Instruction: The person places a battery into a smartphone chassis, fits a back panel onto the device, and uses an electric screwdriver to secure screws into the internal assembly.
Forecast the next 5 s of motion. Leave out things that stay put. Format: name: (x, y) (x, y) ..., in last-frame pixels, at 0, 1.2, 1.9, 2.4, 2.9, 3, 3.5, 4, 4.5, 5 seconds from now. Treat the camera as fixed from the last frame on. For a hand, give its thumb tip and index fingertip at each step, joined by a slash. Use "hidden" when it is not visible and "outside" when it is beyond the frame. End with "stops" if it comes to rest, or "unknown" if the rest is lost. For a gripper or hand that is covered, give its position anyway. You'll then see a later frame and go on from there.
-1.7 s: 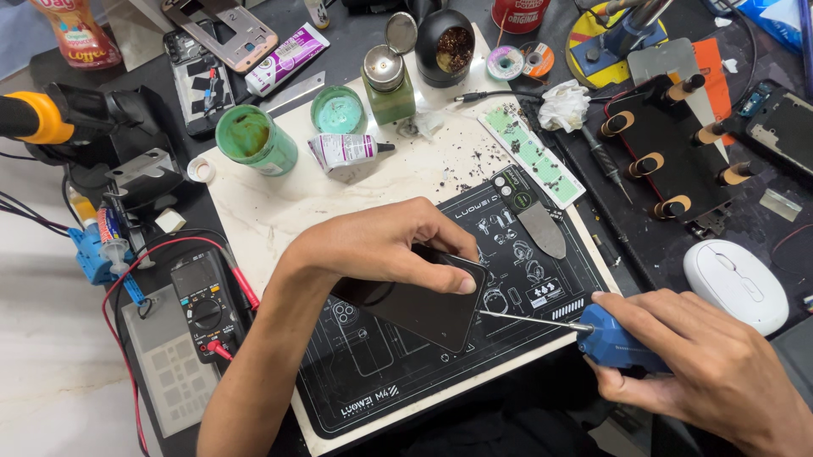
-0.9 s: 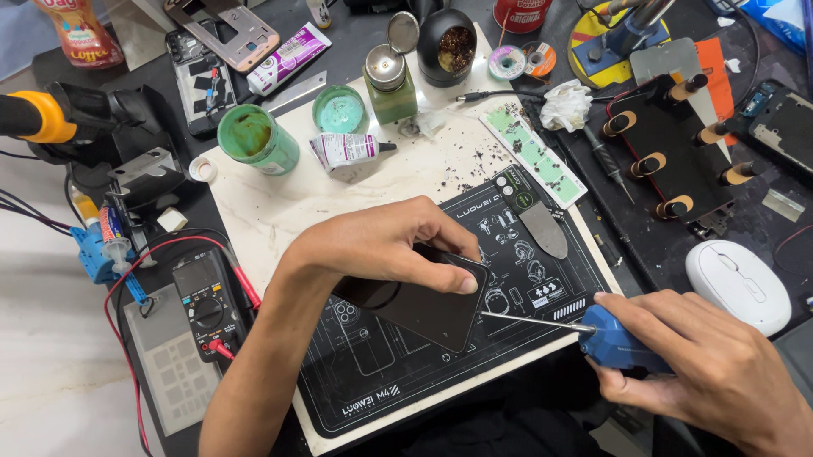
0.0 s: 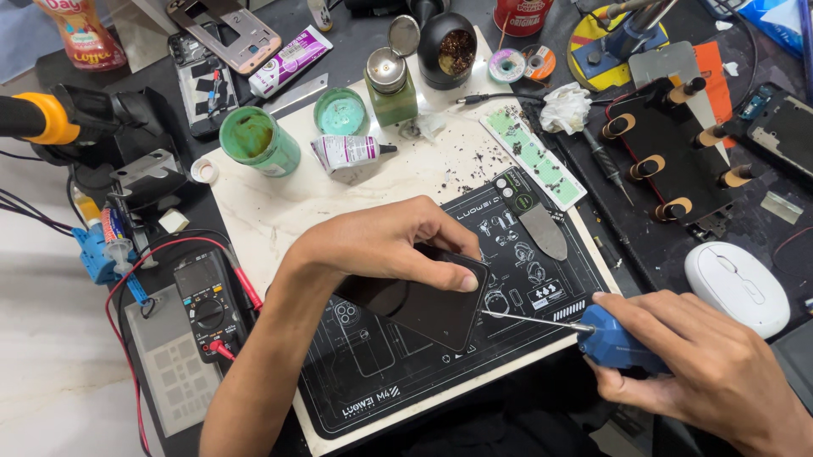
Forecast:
black smartphone: (415, 297) (413, 291) (411, 289) (458, 230) (479, 284) (478, 277) (460, 275) (481, 257) (471, 257) (476, 263)
blue electric screwdriver: (617, 340) (610, 347) (608, 352) (674, 313) (685, 301) (685, 300) (682, 300) (681, 294) (674, 299) (647, 315)
left hand: (468, 287)/(470, 286) (468, 279)/(474, 281) (468, 275)/(470, 278) (458, 174)/(477, 166) (510, 235)/(519, 228) (510, 234)/(517, 223) (488, 156)/(503, 200) (513, 218)/(502, 188) (500, 195)/(493, 188) (508, 219)/(498, 195)
right hand: (600, 369)/(606, 305) (596, 376)/(593, 313) (596, 375)/(588, 314) (631, 337)/(648, 272) (642, 323)/(659, 260) (643, 323)/(661, 258) (640, 322)/(660, 259) (638, 313)/(663, 254) (634, 321)/(651, 258) (621, 337)/(636, 271)

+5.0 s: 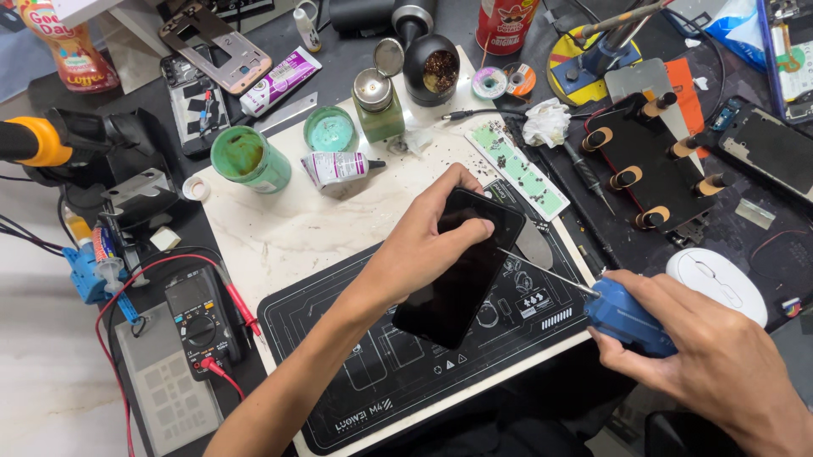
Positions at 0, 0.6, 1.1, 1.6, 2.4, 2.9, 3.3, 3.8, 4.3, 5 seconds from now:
black smartphone: (460, 270) (459, 273) (457, 273) (453, 282) (477, 312) (467, 297) (447, 295) stops
blue electric screwdriver: (628, 317) (625, 322) (625, 318) (651, 295) (650, 367) (642, 347) (654, 314) (651, 313) (645, 320) (638, 321)
left hand: (489, 227)/(479, 204) (489, 229)/(478, 209) (486, 230)/(477, 210) (515, 252)/(487, 232) (553, 286)/(524, 264) (518, 249)/(498, 244) (499, 247)/(482, 238) (499, 249)/(477, 240) (497, 245)/(476, 236) (496, 243)/(480, 237)
right hand: (604, 340)/(616, 275) (601, 346)/(616, 284) (603, 340)/(617, 276) (614, 309)/(637, 260) (639, 373)/(605, 335) (642, 350)/(596, 303) (620, 337)/(629, 272) (619, 331)/(637, 270) (616, 340)/(633, 277) (606, 340)/(622, 284)

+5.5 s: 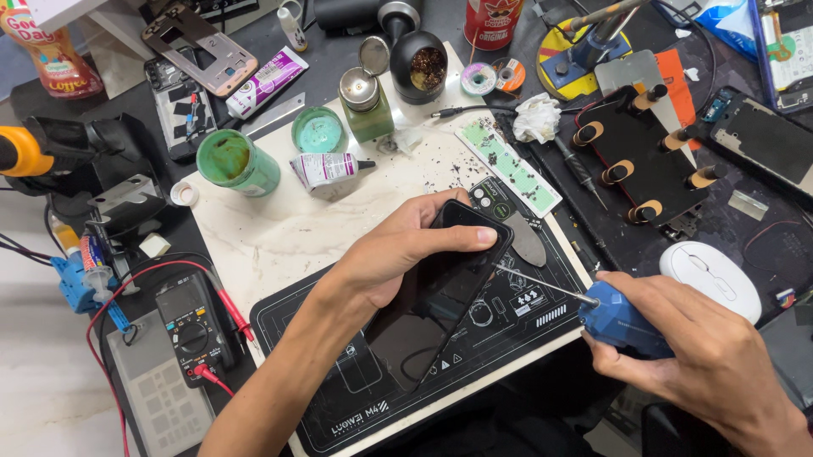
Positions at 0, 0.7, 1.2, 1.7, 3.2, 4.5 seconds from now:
black smartphone: (437, 293) (432, 289) (429, 282) (430, 280) (423, 266) (420, 263)
blue electric screwdriver: (624, 319) (599, 338) (583, 346) (579, 351) (568, 359) (572, 360)
left hand: (489, 238)/(474, 232) (480, 234)/(472, 227) (475, 226)/(473, 216) (473, 223)/(466, 218) (454, 198)/(459, 191) (447, 194)/(451, 186)
right hand: (594, 341)/(606, 285) (574, 360)/(583, 300) (562, 370)/(567, 306) (556, 378)/(562, 311) (551, 383)/(549, 319) (558, 381)/(552, 322)

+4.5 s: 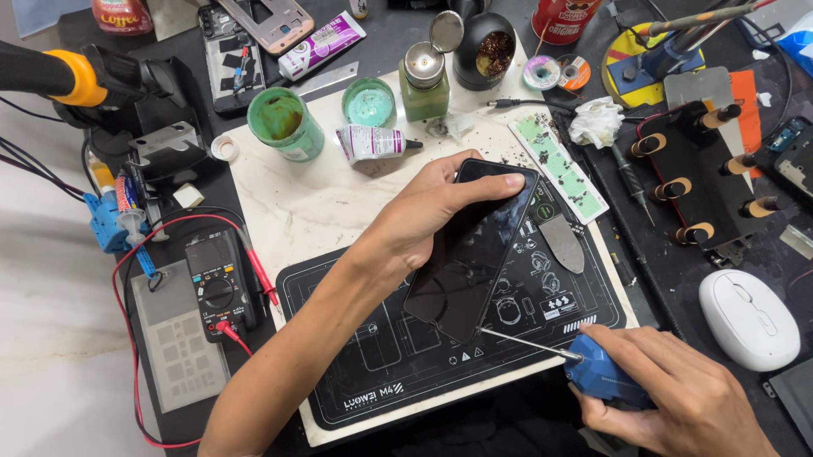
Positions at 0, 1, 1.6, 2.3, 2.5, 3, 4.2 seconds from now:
black smartphone: (471, 250) (521, 258) (559, 233) (498, 185) stops
blue electric screwdriver: (606, 371) (626, 404) (672, 376) (649, 338) (651, 333) (648, 334) (637, 339)
left hand: (514, 183)/(513, 175) (511, 220)/(515, 184) (572, 260)/(558, 185) (524, 212)/(488, 135) (521, 210)/(488, 133) (522, 209)/(492, 137) (523, 211)/(483, 137)
right hand: (587, 390)/(591, 330) (656, 433)/(570, 360) (696, 390)/(619, 315) (611, 348)/(637, 288) (615, 341)/(644, 289) (612, 341)/(641, 292) (601, 348)/(629, 299)

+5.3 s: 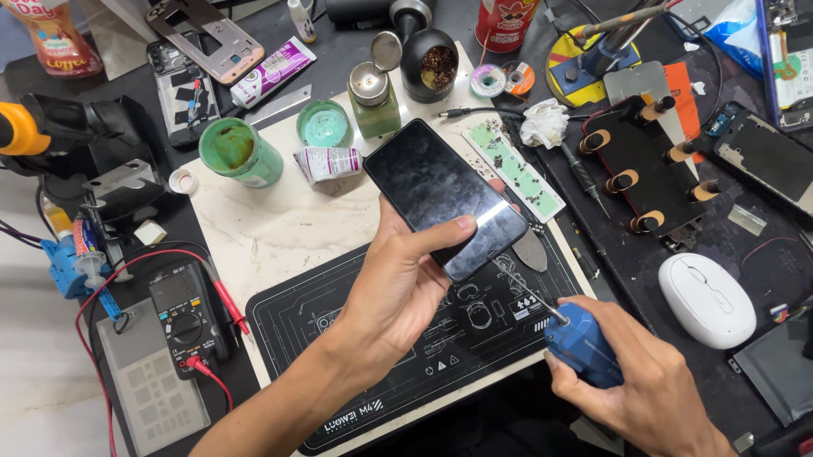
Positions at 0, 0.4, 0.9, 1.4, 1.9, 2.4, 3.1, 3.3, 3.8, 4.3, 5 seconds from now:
black smartphone: (446, 201) (445, 202) (447, 205) (446, 204) (448, 208) (445, 209) (436, 210) (431, 207) (413, 213) (404, 213) (476, 268)
blue electric screwdriver: (583, 344) (577, 347) (575, 347) (573, 345) (575, 345) (572, 349) (560, 355) (566, 351) (572, 350) (579, 353) (670, 324)
left hand: (470, 224)/(435, 158) (469, 224)/(435, 158) (469, 224)/(437, 160) (469, 224)/(435, 161) (467, 224)/(436, 165) (466, 225)/(439, 166) (458, 226)/(423, 174) (457, 225)/(416, 168) (441, 238)/(385, 180) (442, 253)/(364, 176) (488, 255)/(499, 190)
right hand: (554, 356)/(570, 303) (549, 360)/(563, 308) (547, 361)/(559, 308) (547, 361)/(559, 308) (546, 359)/(561, 308) (546, 359)/(558, 308) (532, 374)/(547, 318) (539, 368)/(556, 312) (543, 366)/(555, 307) (549, 369)/(558, 307) (633, 334)/(652, 275)

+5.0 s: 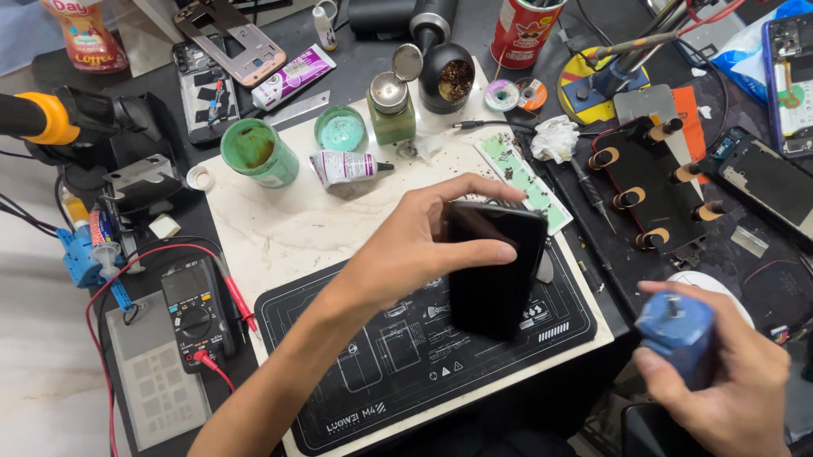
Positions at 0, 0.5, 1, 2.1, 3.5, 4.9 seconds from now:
black smartphone: (494, 270) (446, 282) (440, 276) (441, 276) (445, 275) (492, 264)
blue electric screwdriver: (678, 338) (630, 338) (626, 336) (620, 343) (589, 357) outside
left hand: (508, 258)/(520, 197) (495, 254)/(505, 239) (489, 246)/(497, 232) (491, 246)/(499, 233) (494, 237)/(499, 232) (496, 214)/(510, 201)
right hand: (642, 346)/(662, 289) (598, 351)/(613, 296) (593, 351)/(614, 295) (588, 359)/(610, 305) (563, 376)/(579, 320) (789, 267)/outside

